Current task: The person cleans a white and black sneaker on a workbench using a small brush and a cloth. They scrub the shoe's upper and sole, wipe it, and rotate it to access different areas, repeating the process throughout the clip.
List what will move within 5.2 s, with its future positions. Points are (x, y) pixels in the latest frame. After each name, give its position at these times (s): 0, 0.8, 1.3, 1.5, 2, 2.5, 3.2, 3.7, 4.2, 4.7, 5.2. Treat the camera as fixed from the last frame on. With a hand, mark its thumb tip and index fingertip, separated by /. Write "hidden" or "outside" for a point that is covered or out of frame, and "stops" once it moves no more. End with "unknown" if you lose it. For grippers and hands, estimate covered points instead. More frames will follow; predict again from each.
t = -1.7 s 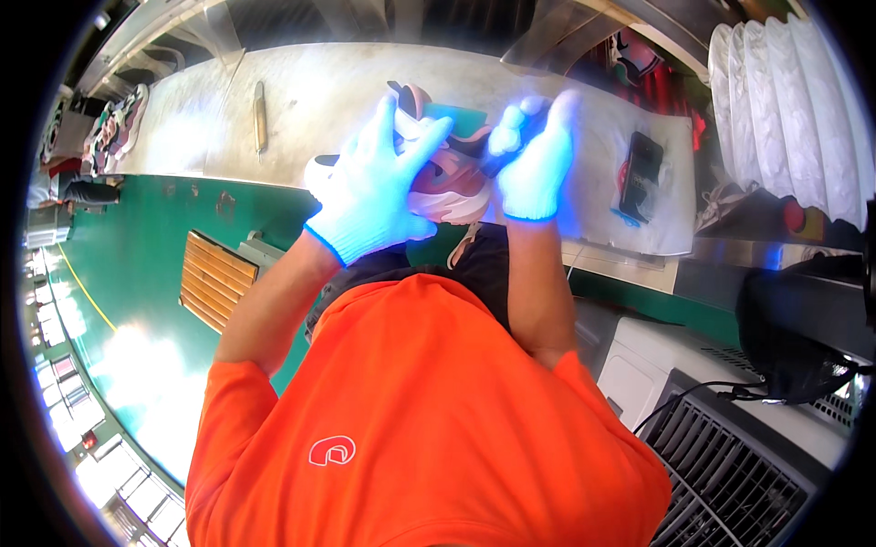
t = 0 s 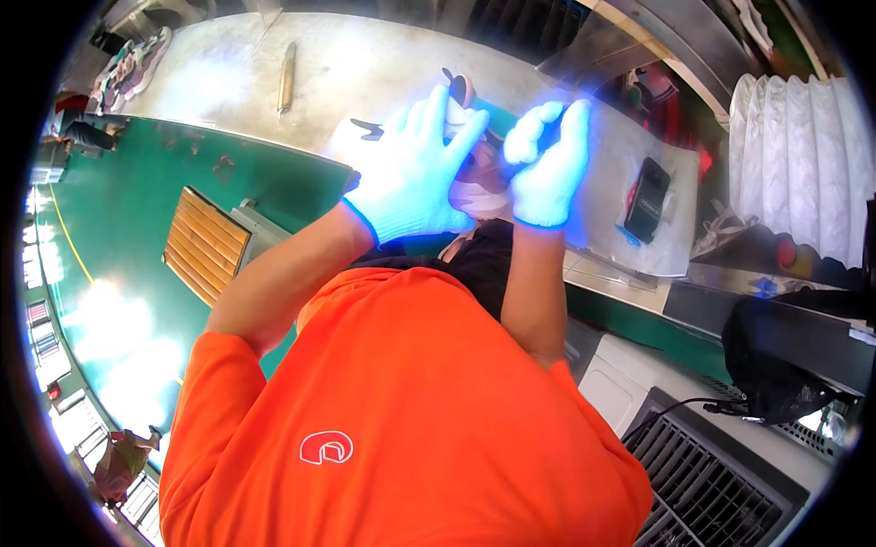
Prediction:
pink, white and black sneaker on green last: (458, 153) (450, 154) (450, 158) (452, 166) (444, 164) (447, 153) (441, 156) (444, 164) (443, 162) (437, 160) (441, 170)
black-handled scraper tool: (545, 137) (542, 146) (581, 156) (588, 172) stops
left hand: (464, 197)/(484, 113) (463, 211)/(478, 123) (461, 217)/(472, 136) (453, 223)/(469, 149) (458, 215)/(472, 147) (464, 218)/(473, 138) (404, 203)/(410, 124) (435, 205)/(427, 121) (399, 138)/(403, 118) (385, 197)/(414, 119) (423, 211)/(433, 130)
right hand: (589, 106)/(551, 117) (571, 106)/(533, 128) (555, 176)/(586, 151) (490, 226)/(505, 165) (449, 220)/(475, 164) (454, 206)/(470, 154) (454, 204)/(466, 171) (443, 210)/(465, 165) (466, 187)/(493, 152) (466, 192)/(490, 155) (445, 228)/(471, 173)

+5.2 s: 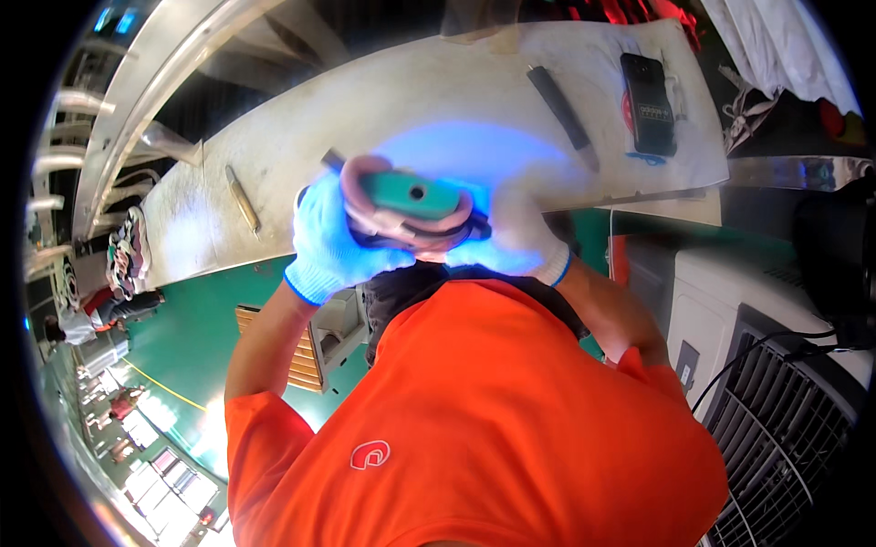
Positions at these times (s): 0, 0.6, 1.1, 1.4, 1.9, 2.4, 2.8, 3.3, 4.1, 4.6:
pink, white and black sneaker on green last: (407, 208) (390, 251) (416, 222) (396, 180) (412, 246) (404, 259) (373, 159) (387, 138) (376, 142) (381, 186)
black-handled scraper tool: (563, 114) (563, 114) (563, 114) (563, 114) (563, 114) (563, 114) (563, 114) (508, 152) (478, 169) (541, 166)
left hand: (413, 257)/(373, 179) (380, 273)/(364, 228) (407, 249)/(386, 193) (288, 196)/(303, 180) (356, 264)/(315, 210) (334, 269)/(322, 224) (306, 168)/(317, 166) (373, 189)/(338, 130) (358, 192)/(330, 142) (368, 227)/(312, 192)
right hand: (445, 256)/(439, 190) (467, 273)/(462, 223) (445, 258)/(440, 192) (438, 195)/(442, 146) (458, 251)/(452, 185) (456, 243)/(443, 196) (442, 156)/(463, 99) (496, 163)/(505, 145) (471, 172)/(484, 167) (428, 203)/(415, 164)

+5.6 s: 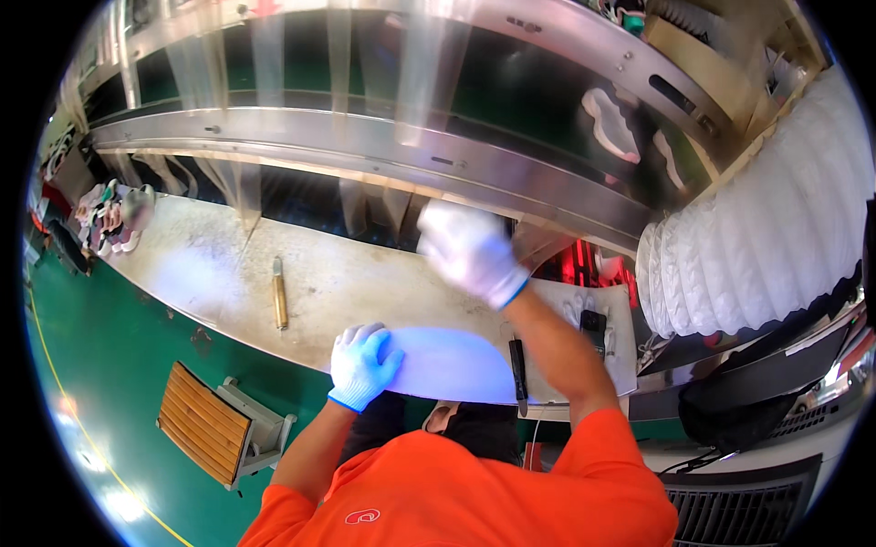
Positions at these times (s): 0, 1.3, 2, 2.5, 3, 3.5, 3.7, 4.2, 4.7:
black and white sneaker upper on green last: hidden (400, 366) (398, 367) (386, 371) (447, 384) (452, 396) (444, 406) stops
white and pink shoe sole: (610, 126) (610, 126) (539, 288) (460, 362) (505, 436) (469, 448) (453, 459) (450, 461) (457, 457)
left hand: (397, 353)/(386, 337) (420, 390)/(389, 345) (417, 401)/(390, 358) (387, 433)/(387, 406) (447, 403)/(445, 353) (438, 431)/(449, 427) (430, 454)/(428, 445) (441, 465)/(422, 460) (447, 457)/(422, 457)
right hand: (441, 233)/(442, 209) (568, 185)/(604, 162) (527, 371)/(519, 362) (462, 419)/(468, 399) (513, 435)/(526, 409) (481, 438)/(484, 417) (459, 458)/(468, 437) (448, 460)/(462, 451) (452, 457)/(468, 449)

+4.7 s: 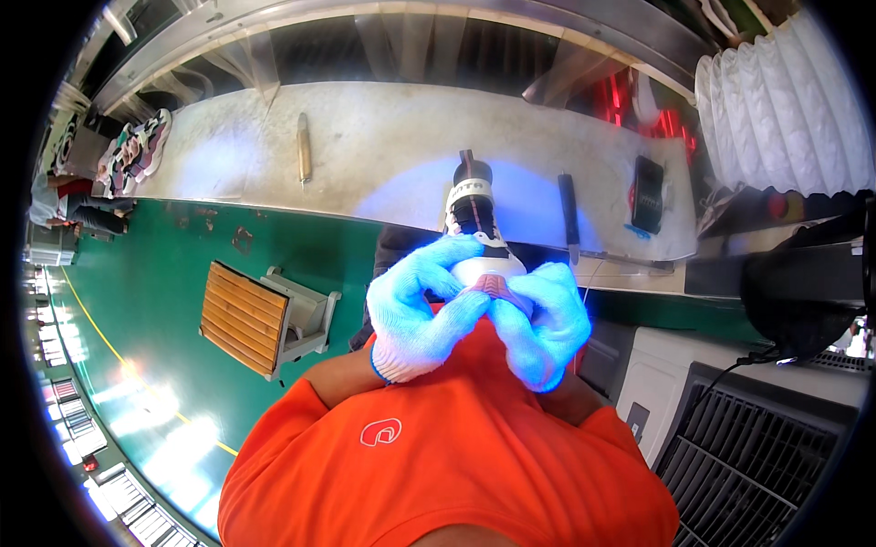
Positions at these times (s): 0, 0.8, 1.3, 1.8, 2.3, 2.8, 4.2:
black and white sneaker upper on green last: (475, 230) (477, 218) (484, 216) (475, 215) (474, 214) (472, 212) (434, 206)
white and pink shoe sole: (493, 289) (481, 305) (469, 283) (445, 272) (435, 269) (438, 267) (404, 251)
left hand: (483, 294)/(453, 294) (449, 283)/(458, 250) (462, 307)/(454, 240) (442, 296)/(433, 232) (451, 287)/(435, 235) (444, 284)/(430, 229) (402, 252)/(378, 207)
right hand: (489, 296)/(508, 282) (446, 303)/(478, 248) (447, 297)/(491, 241) (427, 290)/(478, 244) (420, 292)/(470, 236) (434, 294)/(479, 245) (416, 276)/(453, 247)

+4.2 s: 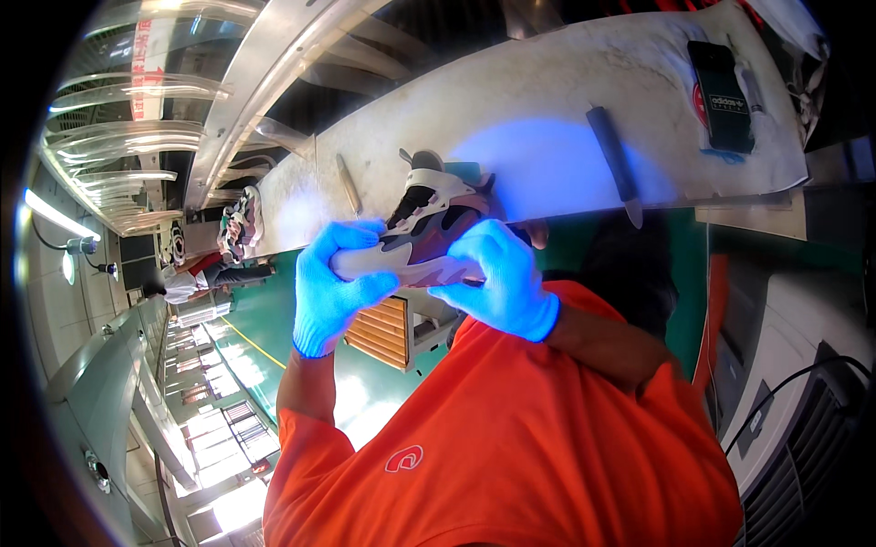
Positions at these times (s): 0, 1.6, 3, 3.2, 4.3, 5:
black and white sneaker upper on green last: (427, 219) (434, 196) (421, 202) (424, 201) (469, 216) (500, 201)
white and pink shoe sole: (411, 271) (411, 243) (418, 251) (433, 247) (455, 265) (535, 250)
left hand: (394, 279)/(373, 240) (410, 265)/(396, 200) (390, 241)/(392, 200) (419, 251)/(406, 212) (419, 304)/(442, 229) (542, 288)/(532, 254)
right hand: (437, 288)/(457, 254) (437, 262)/(460, 193) (435, 257)/(451, 210) (431, 259)/(449, 211) (516, 266)/(547, 187) (513, 330)/(560, 185)

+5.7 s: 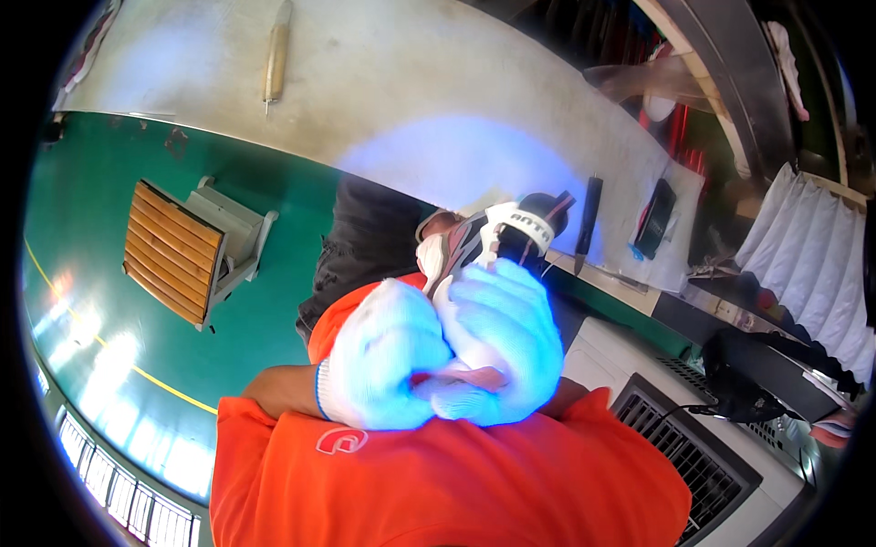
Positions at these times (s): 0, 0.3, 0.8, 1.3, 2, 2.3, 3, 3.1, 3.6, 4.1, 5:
black and white sneaker upper on green last: (490, 253) (506, 254) (541, 260) (541, 260) (537, 270) (553, 255) (489, 156) (488, 160) (490, 162) (502, 169) (482, 112)
white and pink shoe sole: (463, 377) (507, 376) (549, 369) (550, 364) (537, 344) (559, 336) (491, 225) (483, 220) (483, 216) (501, 218) (488, 164)
left hand: (479, 381)/(445, 358) (474, 370)/(501, 358) (524, 375)/(531, 352) (526, 370)/(527, 335) (515, 346)/(501, 312) (531, 333)/(527, 296) (489, 244)/(491, 198) (461, 234)/(470, 189) (462, 222)/(460, 192) (480, 224)/(486, 179) (442, 155)/(478, 83)
right hand: (424, 404)/(462, 307) (482, 391)/(508, 314) (520, 393)/(554, 331) (529, 380)/(564, 334) (536, 370)/(578, 313) (557, 365)/(598, 307) (486, 246)/(506, 187) (491, 248)/(508, 188) (490, 246)/(513, 189) (515, 222)/(517, 172) (577, 120)/(539, 118)

